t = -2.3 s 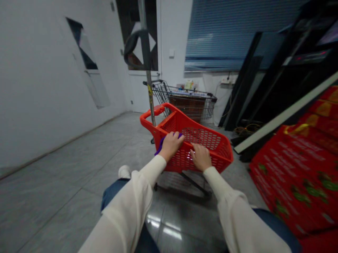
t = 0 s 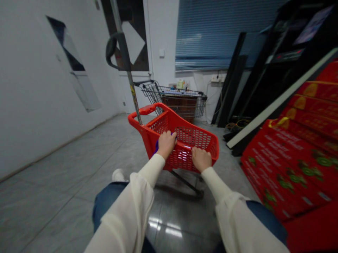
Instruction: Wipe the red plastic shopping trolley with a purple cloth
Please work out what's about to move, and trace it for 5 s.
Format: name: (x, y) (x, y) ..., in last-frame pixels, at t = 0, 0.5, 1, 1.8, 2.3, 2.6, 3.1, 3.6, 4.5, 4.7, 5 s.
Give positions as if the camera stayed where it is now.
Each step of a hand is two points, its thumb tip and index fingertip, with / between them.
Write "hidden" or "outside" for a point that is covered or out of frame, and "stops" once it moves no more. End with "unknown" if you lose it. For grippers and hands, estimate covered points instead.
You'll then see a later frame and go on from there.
red plastic shopping trolley: (177, 141) (174, 139) (173, 137) (171, 135) (172, 135) (171, 135) (171, 136) (171, 135) (172, 137) (173, 136) (175, 136)
purple cloth: (160, 143) (166, 147) (180, 145) (176, 144) (181, 146) (178, 146) (180, 148) (177, 148) (167, 148) (166, 146) (162, 148)
left hand: (177, 140)/(175, 137) (182, 143)/(180, 140) (183, 145)/(181, 142) (180, 146)/(178, 144) (183, 150)/(182, 147) (182, 148)/(180, 145) (183, 153)/(183, 149) (179, 153)/(180, 149) (172, 153)/(172, 149) (170, 151)/(171, 147) (166, 151)/(166, 148)
right hand: (193, 149)/(194, 152) (198, 153)/(197, 155) (191, 153)/(190, 155) (189, 156)/(188, 158) (188, 155)/(188, 157) (189, 154)/(190, 156) (189, 155)/(189, 157) (185, 155)/(186, 158) (181, 156)/(184, 157) (181, 158)/(184, 157) (175, 155)/(179, 156)

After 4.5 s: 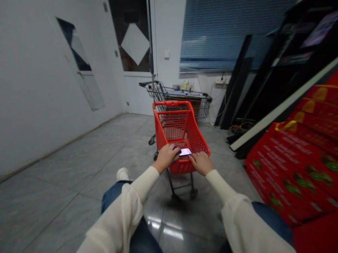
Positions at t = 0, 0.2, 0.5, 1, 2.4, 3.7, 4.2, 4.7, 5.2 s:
red plastic shopping trolley: (178, 137) (179, 136) (181, 136) (186, 135) (185, 135) (188, 136) (187, 136) (189, 137) (193, 137)
purple cloth: (174, 148) (173, 146) (169, 148) (176, 146) (167, 145) (175, 146) (175, 147) (169, 146) (174, 147)
left hand: (178, 153)/(178, 150) (177, 151)/(178, 148) (172, 151)/(173, 148) (180, 151)/(179, 149) (170, 147)/(170, 144) (181, 150)/(179, 148) (179, 150)/(177, 147) (172, 147)/(171, 145) (178, 149)/(177, 147)
right hand: (188, 157)/(190, 158) (188, 158)/(190, 157) (182, 156)/(185, 157) (187, 155)/(187, 157) (182, 155)/(183, 157) (190, 154)/(189, 156) (192, 151)/(190, 152) (184, 150)/(184, 151) (187, 149)/(186, 150)

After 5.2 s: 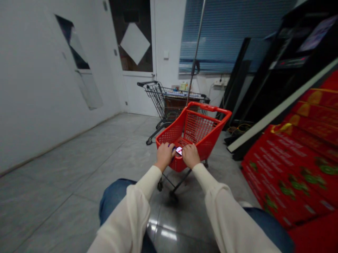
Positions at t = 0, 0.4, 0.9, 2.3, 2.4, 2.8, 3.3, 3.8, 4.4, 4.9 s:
red plastic shopping trolley: (190, 138) (194, 138) (195, 138) (195, 141) (195, 142) (198, 144) (201, 145) (202, 145) (199, 145) (196, 146)
purple cloth: (171, 148) (172, 147) (174, 149) (158, 154) (165, 147) (166, 147) (168, 144) (167, 147) (163, 147) (169, 144)
left hand: (175, 150)/(173, 148) (175, 149)/(174, 147) (177, 151)/(175, 149) (170, 147)/(169, 145) (168, 147)/(167, 145) (167, 146)/(165, 144) (171, 145)/(170, 143) (171, 145)/(169, 143) (166, 144)/(164, 143) (172, 142)/(169, 140)
right hand: (183, 150)/(183, 151) (184, 151)/(183, 152) (184, 151)/(183, 152) (179, 146)/(182, 147) (179, 147)/(181, 148) (179, 147)/(181, 149) (185, 147)/(185, 150) (185, 148)/(186, 150) (193, 144)/(194, 147) (190, 144)/(191, 147)

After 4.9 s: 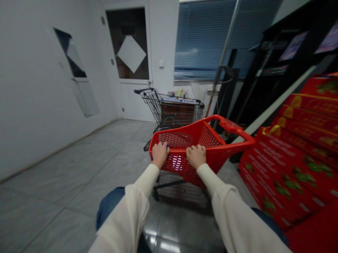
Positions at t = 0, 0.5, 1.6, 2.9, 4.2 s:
purple cloth: (166, 150) (171, 150) (182, 149) (185, 147) (174, 149)
left hand: (169, 148)/(167, 145) (173, 147)/(172, 145) (183, 147)/(182, 144) (185, 145)/(183, 143) (177, 144)/(175, 142)
right hand: (187, 149)/(189, 152) (185, 150)/(186, 153) (193, 147)/(193, 151) (197, 146)/(197, 150) (206, 146)/(207, 148)

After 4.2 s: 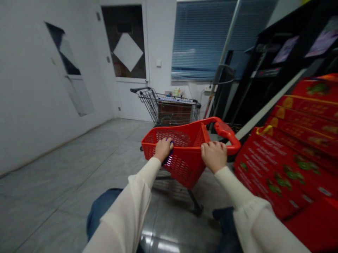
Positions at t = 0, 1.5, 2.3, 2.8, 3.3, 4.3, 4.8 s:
purple cloth: (170, 148) (192, 147) (185, 141) (185, 143) (178, 154) (163, 147) (160, 145)
left hand: (172, 143)/(171, 141) (195, 143)/(195, 141) (187, 141)/(187, 139) (187, 140)/(187, 138) (185, 138)/(187, 137) (183, 142)/(181, 139) (181, 140)/(179, 136)
right hand: (200, 145)/(201, 148) (206, 148)/(205, 148) (211, 146)/(203, 141) (209, 144)/(203, 137) (198, 145)/(196, 136) (191, 143)/(190, 135) (195, 139)/(193, 133)

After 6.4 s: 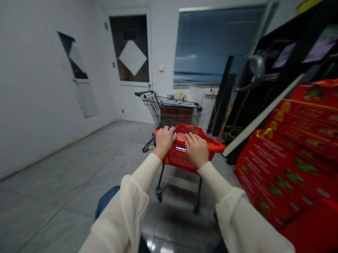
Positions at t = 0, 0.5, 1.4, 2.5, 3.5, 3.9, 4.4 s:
purple cloth: (170, 133) (176, 133) (179, 132) (173, 132) (172, 139) (154, 141) (157, 138)
left hand: (174, 132)/(173, 130) (180, 134)/(178, 131) (180, 134)/(179, 131) (177, 137)/(178, 132) (175, 135)/(175, 132) (169, 137)/(168, 133) (162, 142)/(161, 134)
right hand: (186, 141)/(186, 135) (193, 143)/(192, 136) (197, 144)/(195, 141) (190, 147)/(188, 137) (182, 144)/(185, 139) (174, 144)/(175, 141) (173, 147)/(171, 140)

